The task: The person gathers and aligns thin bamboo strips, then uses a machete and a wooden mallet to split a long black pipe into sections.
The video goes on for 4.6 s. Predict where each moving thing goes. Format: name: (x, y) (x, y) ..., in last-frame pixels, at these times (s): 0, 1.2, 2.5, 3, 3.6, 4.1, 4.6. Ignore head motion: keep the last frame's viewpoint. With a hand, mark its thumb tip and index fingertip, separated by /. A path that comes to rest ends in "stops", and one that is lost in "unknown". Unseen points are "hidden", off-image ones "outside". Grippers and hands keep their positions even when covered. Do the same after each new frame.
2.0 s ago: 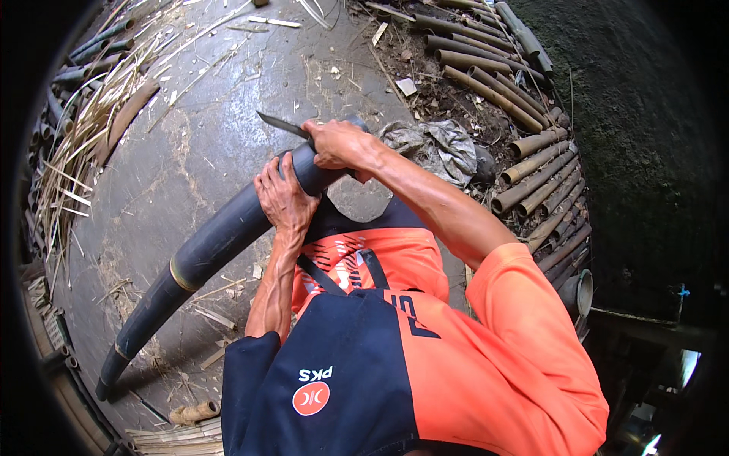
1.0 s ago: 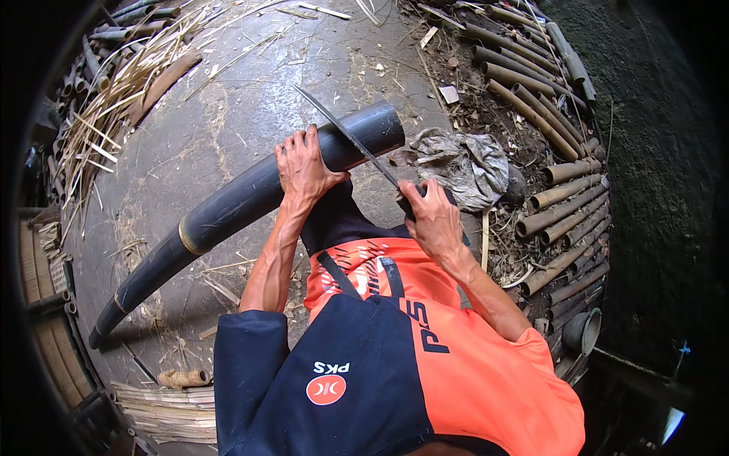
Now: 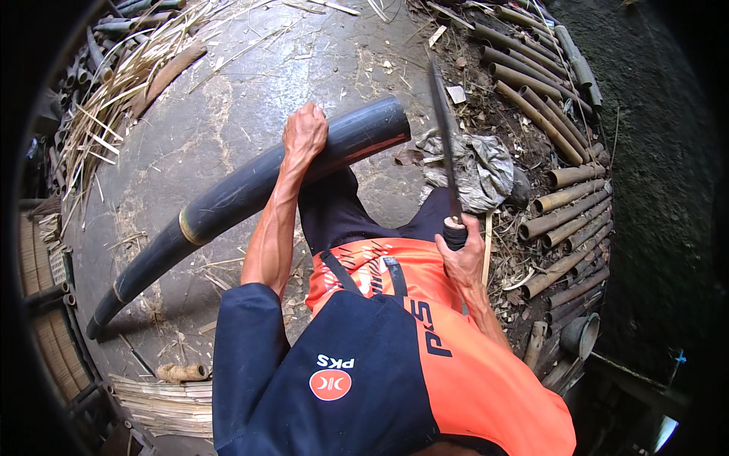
long black bamboo pole: (216, 211) (220, 219) (216, 199) (208, 199) (216, 207) (203, 210) (198, 210)
black-handled machete: (447, 154) (363, 148) (345, 108) (357, 119) (354, 118) (367, 132) (342, 100)
left hand: (341, 110)/(319, 111) (352, 178)/(327, 130) (338, 149)/(326, 127) (339, 142)/(329, 136) (337, 173)/(328, 126) (327, 165)/(331, 136) (334, 154)/(325, 117)
right hand: (440, 236)/(458, 216) (415, 209)/(408, 193) (396, 162)/(386, 143) (403, 189)/(399, 166) (401, 179)/(392, 158) (411, 191)/(403, 174) (394, 161)/(385, 145)

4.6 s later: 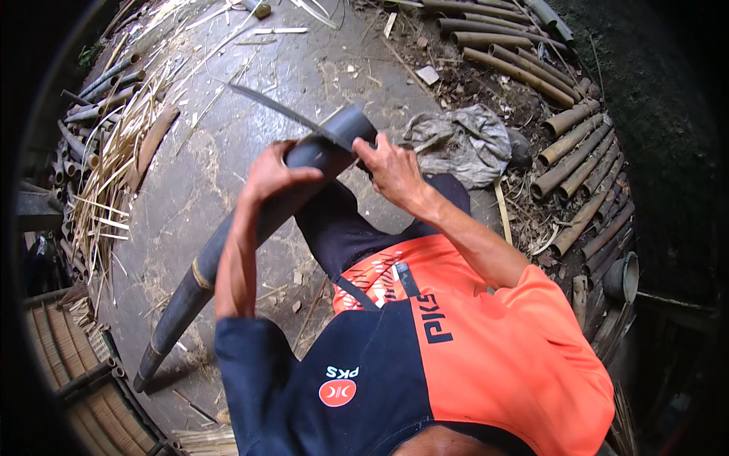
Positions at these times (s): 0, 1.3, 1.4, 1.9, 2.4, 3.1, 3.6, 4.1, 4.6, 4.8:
long black bamboo pole: (210, 262) (209, 261) (208, 260) (222, 244) (223, 245) (207, 260) (204, 256) (212, 241) (207, 235) (210, 232)
black-handled machete: (308, 123) (323, 121) (322, 121) (328, 121) (376, 158) (363, 153) (324, 117) (328, 101) (361, 126) (319, 91)
left hand: (316, 176)/(301, 142) (316, 175)/(316, 156) (316, 176)/(313, 152) (326, 182)/(305, 137) (318, 189)/(310, 154) (311, 182)/(318, 164) (310, 168)/(305, 142) (320, 171)/(304, 132) (302, 165)/(299, 142) (310, 160)/(307, 138)
right hand: (377, 164)/(362, 151) (393, 167)/(378, 152) (391, 166)/(376, 151) (398, 171)/(386, 158) (424, 213)/(414, 194) (422, 197)/(410, 182) (402, 173)/(390, 156) (401, 160)/(387, 142) (414, 175)/(400, 156) (386, 150)/(374, 126)

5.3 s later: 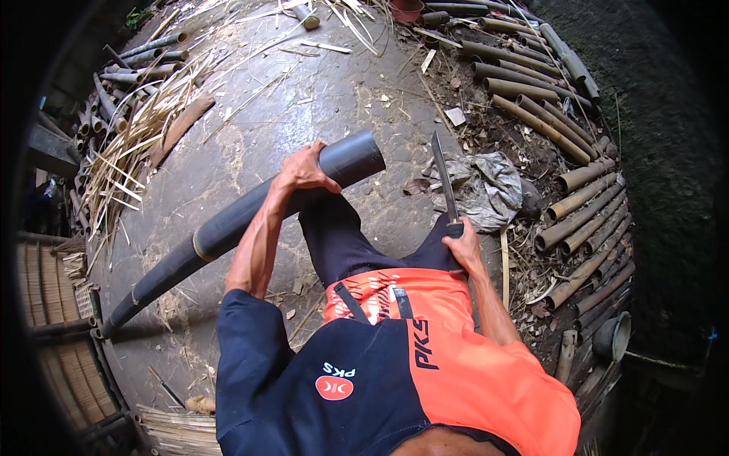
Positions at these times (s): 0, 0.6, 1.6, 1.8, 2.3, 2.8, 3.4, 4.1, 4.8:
long black bamboo pole: (226, 229) (229, 255) (223, 275) (219, 274) (232, 273) stops
black-handled machete: (447, 188) (399, 222) (437, 150) (426, 104) (426, 172) (343, 207) (104, 170) (53, 227) (47, 260)
left hand: (333, 189)/(324, 149) (328, 181)/(317, 168) (330, 224)/(324, 206) (328, 218)/(320, 202) (322, 209)/(306, 196) (357, 294)/(349, 288) (102, 229)/(152, 217) (60, 184)/(66, 195) (41, 250)/(53, 259)
right hand: (442, 240)/(454, 222) (407, 255)/(415, 230) (425, 187)/(435, 175) (382, 154)/(393, 141) (436, 213)/(438, 210) (391, 238)/(391, 213) (115, 189)/(139, 136) (39, 177)/(60, 189) (49, 256)/(53, 259)

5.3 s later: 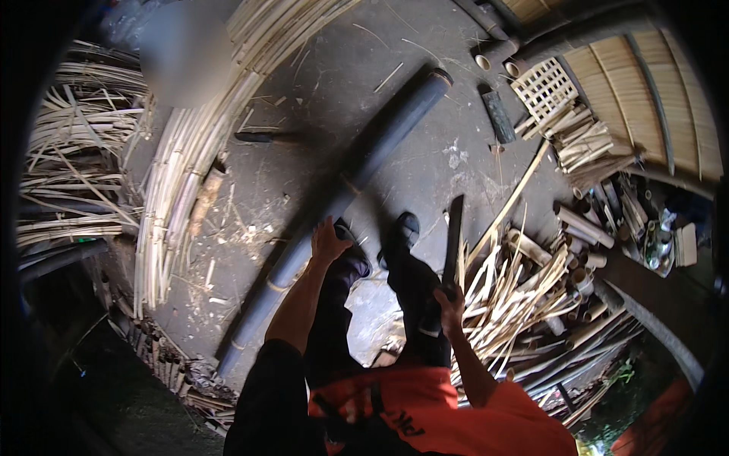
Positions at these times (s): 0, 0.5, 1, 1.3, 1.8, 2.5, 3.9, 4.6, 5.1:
long black bamboo pole: (325, 222) (357, 179) (292, 222) (286, 242) stops
black-handled machete: (451, 260) (475, 231) (447, 216) (413, 215) (240, 281) (255, 269) (345, 173) (338, 125) (338, 121)
wooden mallet: (206, 199) (206, 199) (206, 199) (206, 199) (206, 199) (210, 200) (471, 124) (445, 140) (404, 153)
left hand: (349, 242)/(328, 214) (358, 186)/(341, 164) (290, 234)/(275, 217) (324, 227)/(311, 222) (258, 273)/(266, 266) (260, 250)/(268, 250) (379, 210)/(370, 215) (359, 166)/(341, 170) (340, 149)/(323, 142)
right hand: (435, 292)/(440, 287) (464, 268)/(467, 266) (445, 252)/(451, 248) (419, 249)/(427, 241) (251, 246)/(253, 230) (242, 175)/(227, 166) (478, 140)/(487, 141) (452, 158)/(458, 157) (403, 164)/(419, 164)

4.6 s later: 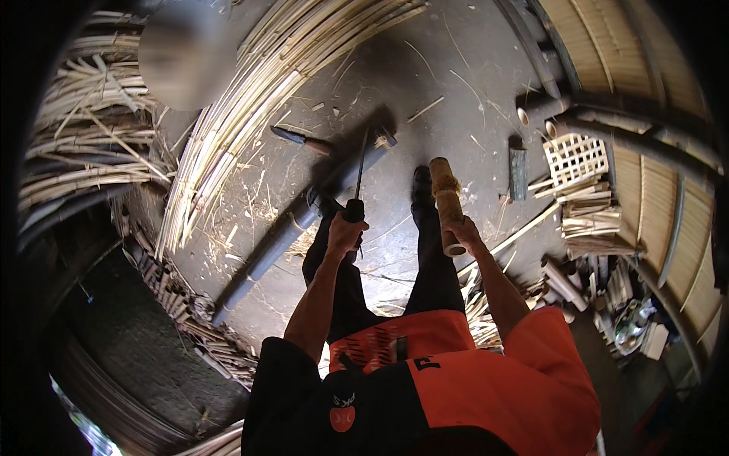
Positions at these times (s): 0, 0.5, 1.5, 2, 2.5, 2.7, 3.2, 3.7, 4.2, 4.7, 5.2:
black-handled machete: (359, 182) (362, 168) (371, 153) (367, 153) (362, 155) (351, 159) (352, 157) (337, 165) (331, 183) (336, 145) (388, 155)
wooden mallet: (448, 205) (415, 194) (529, 126) (558, 108) (543, 119) (378, 166) (547, 114) (425, 151) (400, 157) (474, 140) (414, 150)
left hand: (366, 227)/(353, 220) (357, 199)/(345, 184) (364, 178)/(348, 163) (357, 177)/(342, 160) (343, 182)/(334, 160) (331, 185)/(324, 164) (331, 178)/(327, 165) (312, 189)/(310, 171) (310, 209)/(304, 193) (321, 161)/(317, 152) (330, 128)/(327, 120)
right hand: (445, 227)/(454, 221) (408, 213)/(424, 209) (490, 144)/(514, 143) (489, 122)/(510, 119) (473, 134)/(501, 129) (383, 195)/(400, 174) (498, 112)/(507, 110) (417, 189)/(434, 173) (394, 191)/(412, 172) (442, 165)/(466, 160) (389, 180)/(416, 169)

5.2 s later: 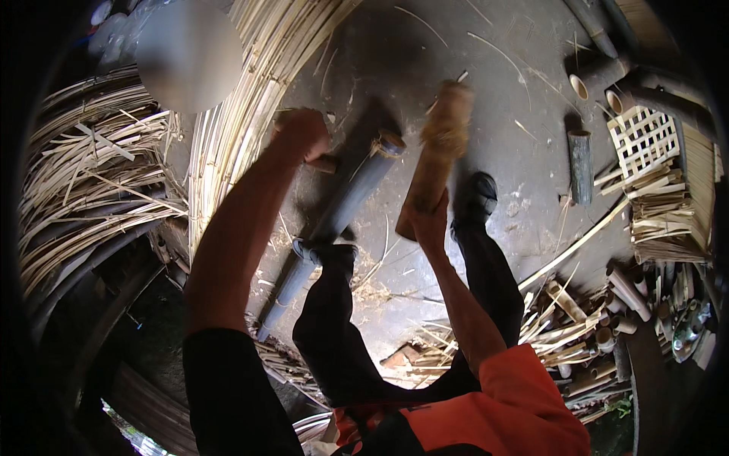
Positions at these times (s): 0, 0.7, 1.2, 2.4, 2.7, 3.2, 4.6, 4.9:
long black bamboo pole: (327, 219) (327, 219) (343, 201) (359, 191) (374, 179) (362, 189) stops
black-handled machete: (396, 177) (495, 184) (510, 182) (479, 194) (424, 187) (348, 191) (371, 181) (371, 181)
wooden mallet: (437, 157) (439, 127) (439, 127) (439, 127) (439, 127) (437, 120) (441, 221) (550, 149)
left hand: (303, 156)/(299, 144) (402, 212)/(378, 183) (401, 165)/(362, 146) (383, 182)/(373, 147) (390, 187)/(371, 167) (342, 231)/(336, 223) (354, 221)/(341, 203) (356, 221)/(344, 214)
right hand: (406, 208)/(444, 184) (467, 238)/(469, 237) (489, 244)/(494, 237) (463, 242)/(467, 239) (405, 246)/(417, 239) (415, 171)/(450, 159) (417, 245)/(427, 240) (501, 177)/(531, 164)

